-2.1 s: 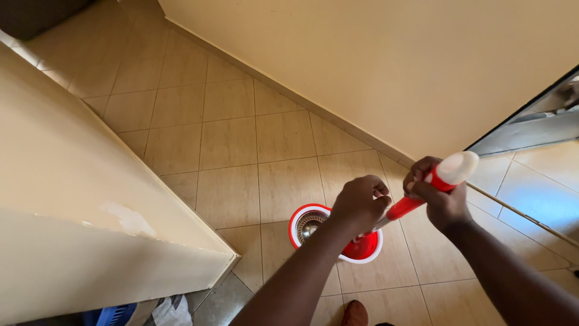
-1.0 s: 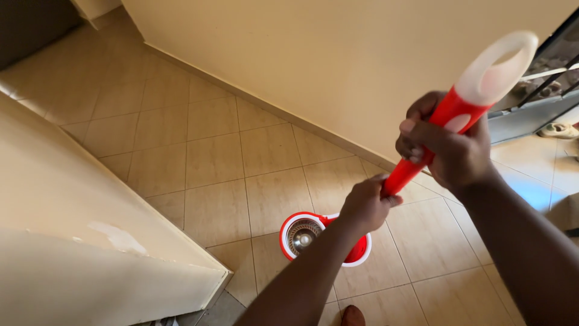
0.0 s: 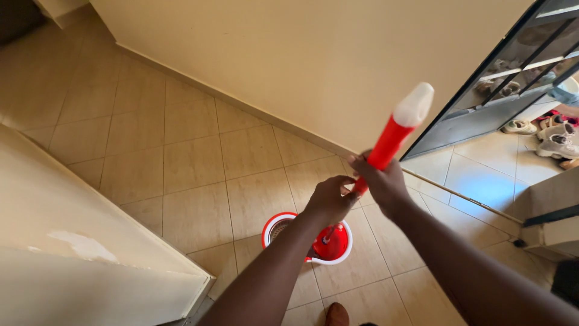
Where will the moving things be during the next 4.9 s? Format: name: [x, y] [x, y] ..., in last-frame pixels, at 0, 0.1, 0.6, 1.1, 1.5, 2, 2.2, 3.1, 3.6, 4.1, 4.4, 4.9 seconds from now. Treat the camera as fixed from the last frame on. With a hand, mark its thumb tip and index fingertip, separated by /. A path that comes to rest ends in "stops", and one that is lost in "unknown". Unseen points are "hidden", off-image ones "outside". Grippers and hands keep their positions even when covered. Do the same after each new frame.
red and white spin mop with metal pole: [363, 186] [363, 188] [371, 189] [372, 193] [357, 181] [358, 181] [363, 180] [385, 188] [390, 186] [413, 189] [373, 198] [377, 191]
left hand: [362, 193]/[355, 180] [359, 197]/[355, 186] [358, 201]/[357, 192] [355, 206]/[352, 197] [346, 204]/[348, 193] [350, 192]/[348, 181] [359, 195]/[355, 182] [390, 202]/[386, 181] [395, 200]/[388, 181] [372, 198]/[370, 196] [348, 196]/[346, 194] [345, 195]/[342, 195]
right hand: [353, 160]/[359, 164] [354, 166]/[360, 174] [372, 151]/[375, 160] [372, 155]/[378, 168] [346, 145]/[352, 155] [357, 140]/[361, 150] [361, 151]/[364, 150] [385, 172]/[387, 167] [392, 166]/[395, 168] [443, 137]/[445, 152] [372, 177]/[381, 180] [386, 145]/[392, 155]

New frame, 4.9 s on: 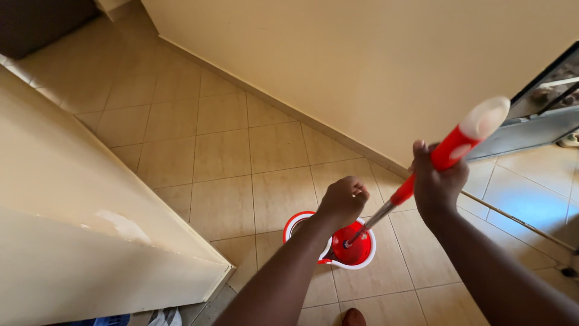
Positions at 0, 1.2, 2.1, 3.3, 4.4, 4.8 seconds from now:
red and white spin mop with metal pole: [402, 193] [383, 179] [395, 193] [413, 178] [480, 154] [479, 132]
left hand: [367, 194]/[363, 192] [417, 154]/[407, 133] [419, 169]/[416, 157] [416, 197]/[408, 182] [398, 171]/[396, 168] [375, 176]/[375, 174]
right hand: [418, 145]/[423, 156] [412, 164]/[406, 120] [412, 123]/[407, 141] [426, 130]/[427, 119] [441, 150]/[459, 160] [432, 132]/[454, 143]

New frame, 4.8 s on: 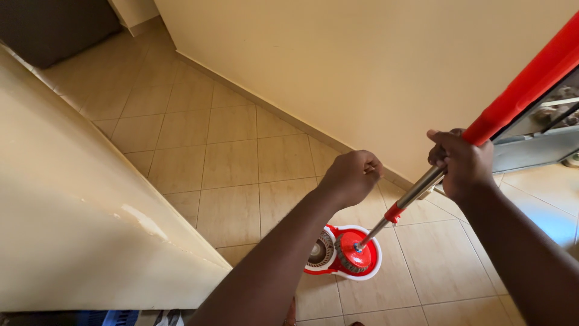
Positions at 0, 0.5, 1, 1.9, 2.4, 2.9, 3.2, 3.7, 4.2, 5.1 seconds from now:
red and white spin mop with metal pole: [476, 135] [458, 121] [405, 142] [381, 145] [386, 144] [388, 160] [385, 183] [399, 168] [342, 171] [306, 147]
left hand: [378, 175]/[378, 174] [369, 178]/[368, 174] [355, 177]/[349, 174] [358, 185]/[354, 176] [334, 196]/[332, 203] [329, 188]/[327, 181] [328, 199]/[323, 191] [319, 191]/[316, 183] [319, 179]/[324, 154] [337, 169]/[318, 156]
right hand: [432, 135]/[453, 145] [418, 121]/[434, 134] [368, 145]/[390, 160] [346, 140]/[353, 157] [352, 143]/[361, 160] [359, 153]/[375, 174] [356, 174]/[359, 193] [382, 152]/[379, 169] [331, 182]/[330, 174] [294, 65]/[303, 68]

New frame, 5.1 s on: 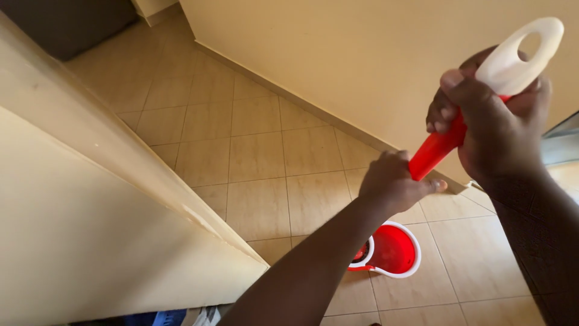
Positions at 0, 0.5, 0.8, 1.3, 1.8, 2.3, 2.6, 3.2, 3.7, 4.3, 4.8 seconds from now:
red and white spin mop with metal pole: [423, 163] [425, 161] [426, 168] [403, 207] [395, 214] [419, 185] [401, 206] [404, 218] [435, 183] [406, 216] [391, 227]
left hand: [444, 184]/[411, 168] [438, 177]/[428, 161] [433, 186]/[423, 169] [401, 174]/[396, 164] [400, 179]/[395, 177] [422, 156]/[415, 161] [406, 166]/[401, 166] [406, 189]/[399, 185] [414, 181]/[411, 176] [382, 162]/[375, 184] [362, 168]/[358, 184]
right hand: [453, 78]/[464, 81] [453, 104]/[461, 100] [453, 125]/[459, 119] [425, 181]/[428, 173] [400, 195]/[405, 194] [426, 141]/[444, 135] [408, 178]/[412, 175] [398, 202]/[401, 194] [482, 96]/[499, 82] [428, 184]/[440, 175] [407, 212]/[415, 204]

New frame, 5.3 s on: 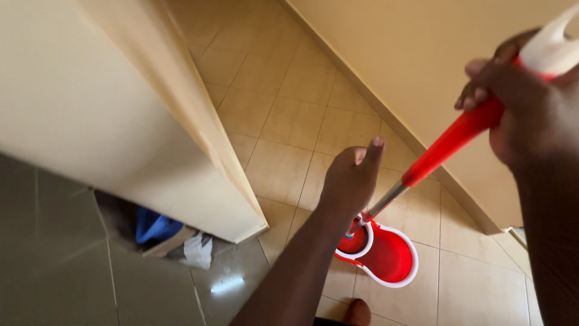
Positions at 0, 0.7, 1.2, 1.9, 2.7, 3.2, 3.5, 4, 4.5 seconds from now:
red and white spin mop with metal pole: [423, 167] [400, 209] [395, 205] [414, 202] [381, 220] [444, 190] [439, 196] [423, 197] [409, 207]
left hand: [380, 137]/[369, 173] [372, 136]/[357, 176] [370, 147]/[358, 187] [397, 152]/[385, 191] [386, 163]/[385, 197] [398, 165]/[372, 199] [407, 162]/[377, 196] [395, 157]/[368, 194] [377, 158]/[354, 197]
right hand: [485, 78]/[499, 78] [413, 188]/[420, 183] [418, 180]/[422, 177] [442, 147]/[458, 151] [384, 196]/[388, 193] [526, 113]/[530, 115] [500, 109]/[523, 108] [470, 121]/[487, 123] [441, 153]/[454, 156]

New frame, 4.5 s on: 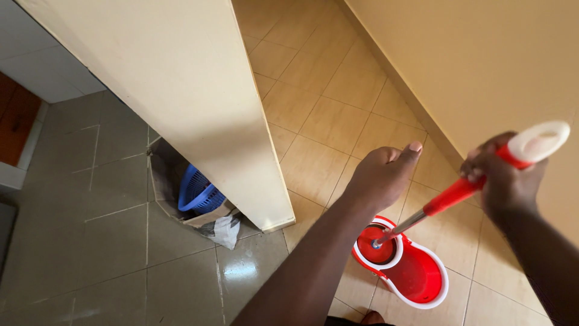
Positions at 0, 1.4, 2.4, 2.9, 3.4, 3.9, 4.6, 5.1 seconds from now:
red and white spin mop with metal pole: [440, 203] [469, 193] [410, 226] [440, 203] [445, 199] [423, 206] [415, 227] [470, 179]
left hand: [419, 142]/[390, 177] [431, 151]/[403, 185] [444, 187]/[431, 189] [450, 178]/[442, 171] [458, 189]/[438, 200] [436, 212]/[420, 214] [414, 213]/[403, 209] [467, 191]/[460, 175]
right hand: [481, 153]/[493, 158] [542, 124]/[551, 129] [413, 206]/[411, 194] [457, 160]/[466, 161] [444, 157]/[460, 157] [420, 182]/[435, 179] [420, 210]/[426, 211] [475, 129]/[489, 136]

